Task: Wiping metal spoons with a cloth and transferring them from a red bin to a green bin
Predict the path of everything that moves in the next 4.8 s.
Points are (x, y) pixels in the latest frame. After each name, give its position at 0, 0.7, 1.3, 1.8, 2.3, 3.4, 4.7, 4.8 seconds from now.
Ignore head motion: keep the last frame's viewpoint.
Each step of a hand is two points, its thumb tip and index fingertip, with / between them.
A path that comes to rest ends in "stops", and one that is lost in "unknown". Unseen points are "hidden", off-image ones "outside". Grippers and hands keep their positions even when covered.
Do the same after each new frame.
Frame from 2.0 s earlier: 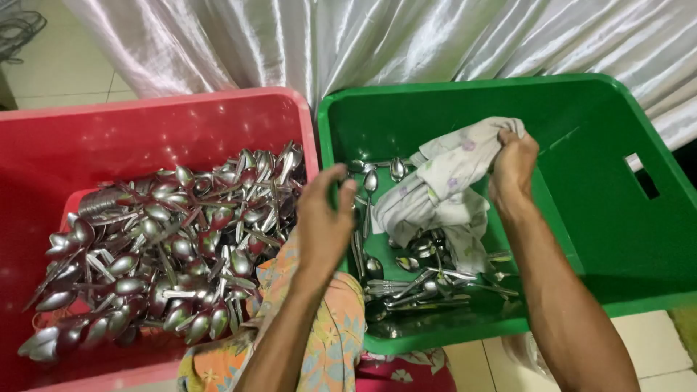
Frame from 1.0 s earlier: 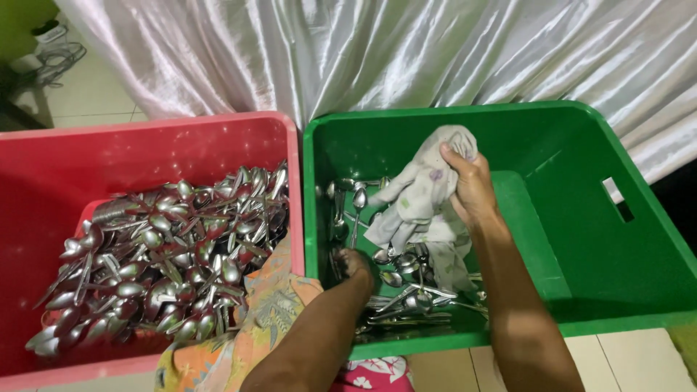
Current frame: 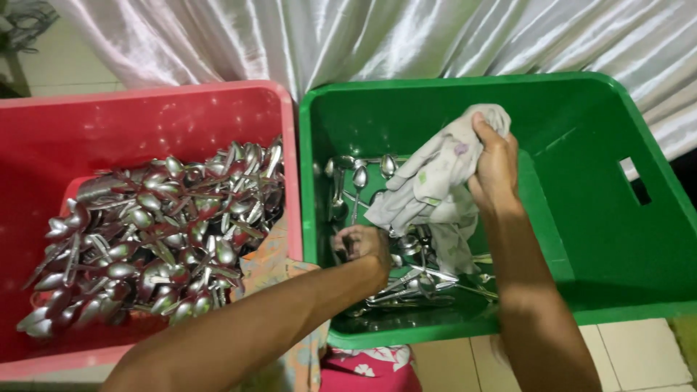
white floral cloth: (438, 183) (361, 176) (366, 171) (382, 180) (363, 167) (365, 224) (379, 185) (396, 192)
metal spoon: (346, 246) (342, 221) (335, 187) (334, 176) (328, 186) (295, 172) (346, 180) (338, 168)
left hand: (364, 259)/(354, 260) (318, 194)/(331, 203) (331, 200)/(344, 211) (320, 194)/(336, 197) (326, 202)/(342, 209) (331, 179)/(333, 199) (323, 208)/(339, 206) (318, 203)/(332, 189)
right hand: (475, 112)/(474, 116) (379, 184)/(365, 168) (385, 168)/(371, 153) (394, 163)/(387, 161) (370, 188)/(345, 169) (348, 207)/(342, 206) (395, 158)/(389, 135) (409, 150)/(409, 135)

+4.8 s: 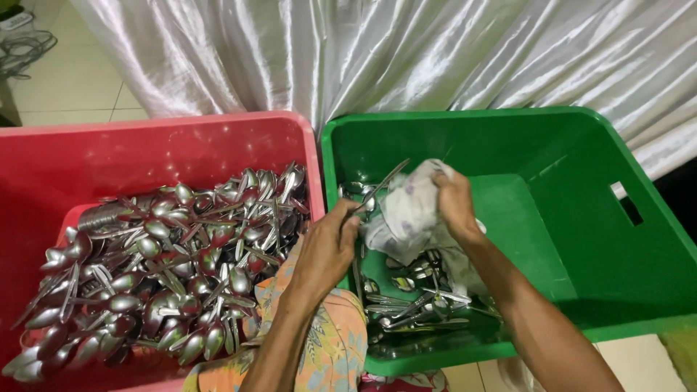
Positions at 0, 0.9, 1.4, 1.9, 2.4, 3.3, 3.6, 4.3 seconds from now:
white floral cloth: (414, 216) (414, 196) (459, 201) (467, 203) (467, 208) (443, 198) (409, 207) (412, 199)
metal spoon: (374, 192) (294, 180) (246, 173) hidden hidden hidden hidden hidden
metal spoon: hidden hidden hidden hidden hidden (378, 180) (374, 159) (381, 192)
left hand: (355, 225)/(367, 212) (362, 232)/(361, 222) (268, 177)/(275, 183) (419, 239)/(429, 239) (407, 262)/(399, 263) (351, 217)/(359, 203) (341, 212)/(350, 198) (351, 212)/(365, 207)
right hand: (428, 177)/(425, 163) (378, 230)/(358, 209) (529, 159)/(521, 147) (547, 144)/(535, 140) (528, 147)/(523, 141) (455, 169)/(462, 151) (374, 231)/(363, 218) (425, 182)/(415, 166)

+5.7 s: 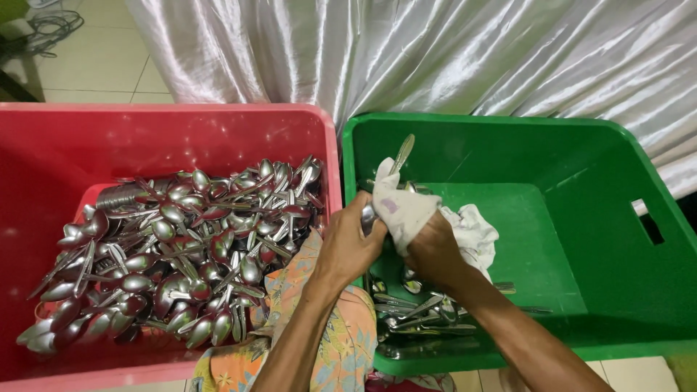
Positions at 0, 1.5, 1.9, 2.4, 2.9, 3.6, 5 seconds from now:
white floral cloth: (419, 216) (439, 228) (429, 234) (410, 229) (426, 206) (406, 198) (412, 199)
metal spoon: (390, 176) (394, 214) (396, 215) (348, 188) (374, 185) hidden (348, 186)
left hand: (382, 223)/(380, 215) (391, 236)/(385, 244) (379, 228)/(379, 226) (359, 188)/(375, 187) (363, 211)/(375, 215) (371, 222)/(378, 221) (343, 205)/(353, 196)
right hand: (389, 208)/(392, 192) (451, 174)/(452, 183) (438, 189)/(430, 193) (415, 191)/(418, 204) (387, 239)/(396, 235) (401, 224)/(394, 222) (446, 177)/(431, 158)

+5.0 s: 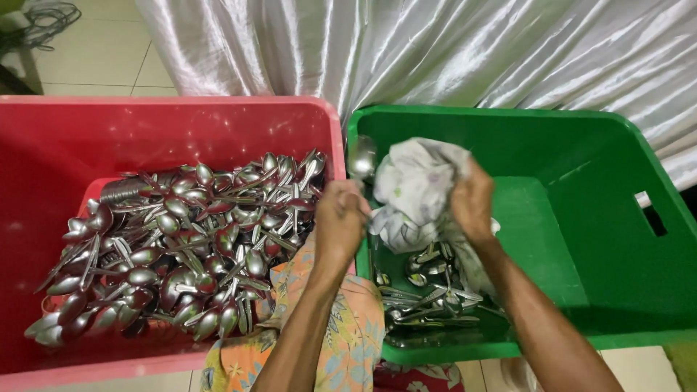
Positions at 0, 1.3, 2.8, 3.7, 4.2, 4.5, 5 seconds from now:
white floral cloth: (420, 194) (493, 192) (427, 178) (449, 207) (418, 232) (427, 222) (405, 222)
metal spoon: hidden hidden hidden (417, 202) (387, 200) (371, 191) (375, 186)
left hand: (352, 198)/(362, 190) (416, 259)/(411, 260) (373, 206)/(383, 200) (382, 210)/(393, 207) (383, 205)/(382, 205) (362, 187)/(375, 184) (367, 207)/(386, 194)
right hand: (455, 172)/(440, 153) (544, 153)/(553, 139) (395, 222)/(393, 218) (472, 172)/(465, 175) (389, 233)/(395, 240) (453, 188)/(452, 187) (432, 200)/(431, 191)

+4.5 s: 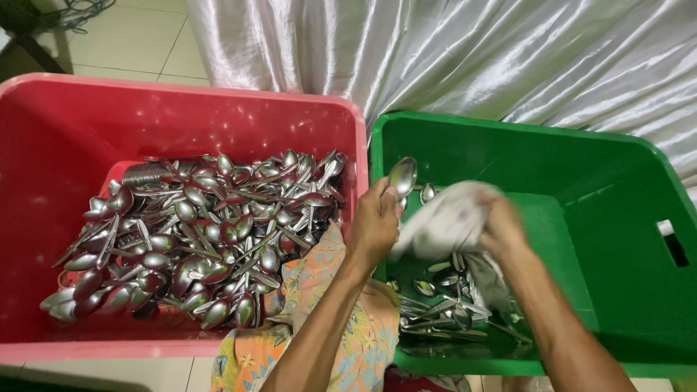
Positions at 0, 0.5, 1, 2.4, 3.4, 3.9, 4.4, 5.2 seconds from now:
white floral cloth: (449, 226) (427, 225) (440, 222) (451, 228) (481, 235) (449, 221) (452, 221) (470, 231)
metal spoon: (397, 193) (398, 188) (412, 180) (416, 189) (408, 190) (422, 207) (422, 207) (378, 164)
left hand: (389, 189)/(402, 186) (392, 209)/(412, 196) (390, 208)/(412, 199) (429, 206)/(432, 206) (406, 206)/(421, 206) (423, 217)/(433, 226) (420, 218)/(422, 222) (389, 183)/(393, 170)
right hand: (480, 194)/(478, 193) (457, 205)/(456, 196) (455, 208)/(459, 192) (443, 216)/(437, 194) (512, 179)/(514, 171) (459, 183)/(466, 184) (468, 174)/(472, 172) (497, 175)/(510, 175)

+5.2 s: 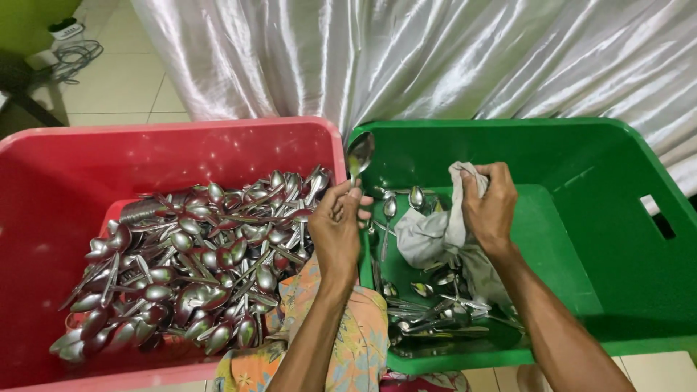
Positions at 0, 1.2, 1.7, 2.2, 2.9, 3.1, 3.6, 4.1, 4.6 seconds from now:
white floral cloth: (446, 231) (460, 227) (461, 227) (441, 229) (413, 224) (409, 226) (410, 223) (426, 221) (409, 224)
metal spoon: (354, 176) (213, 204) stops
metal spoon: hidden hidden hidden (364, 214) (393, 207) (392, 206) (388, 201) (385, 197) (386, 208)
left hand: (355, 193)/(359, 181) (424, 285)/(416, 287) (432, 272)/(425, 271) (361, 174)/(363, 175) (390, 215)/(403, 220) (388, 216)/(401, 222) (389, 221)/(392, 236) (379, 212)/(390, 215) (388, 221)/(393, 232)
right hand: (464, 175)/(476, 173) (490, 162)/(501, 163) (493, 159)/(505, 160) (459, 176)/(466, 171) (414, 193)/(420, 191) (412, 199)/(420, 199) (401, 206)/(410, 210) (438, 183)/(449, 184) (395, 209)/(413, 213)

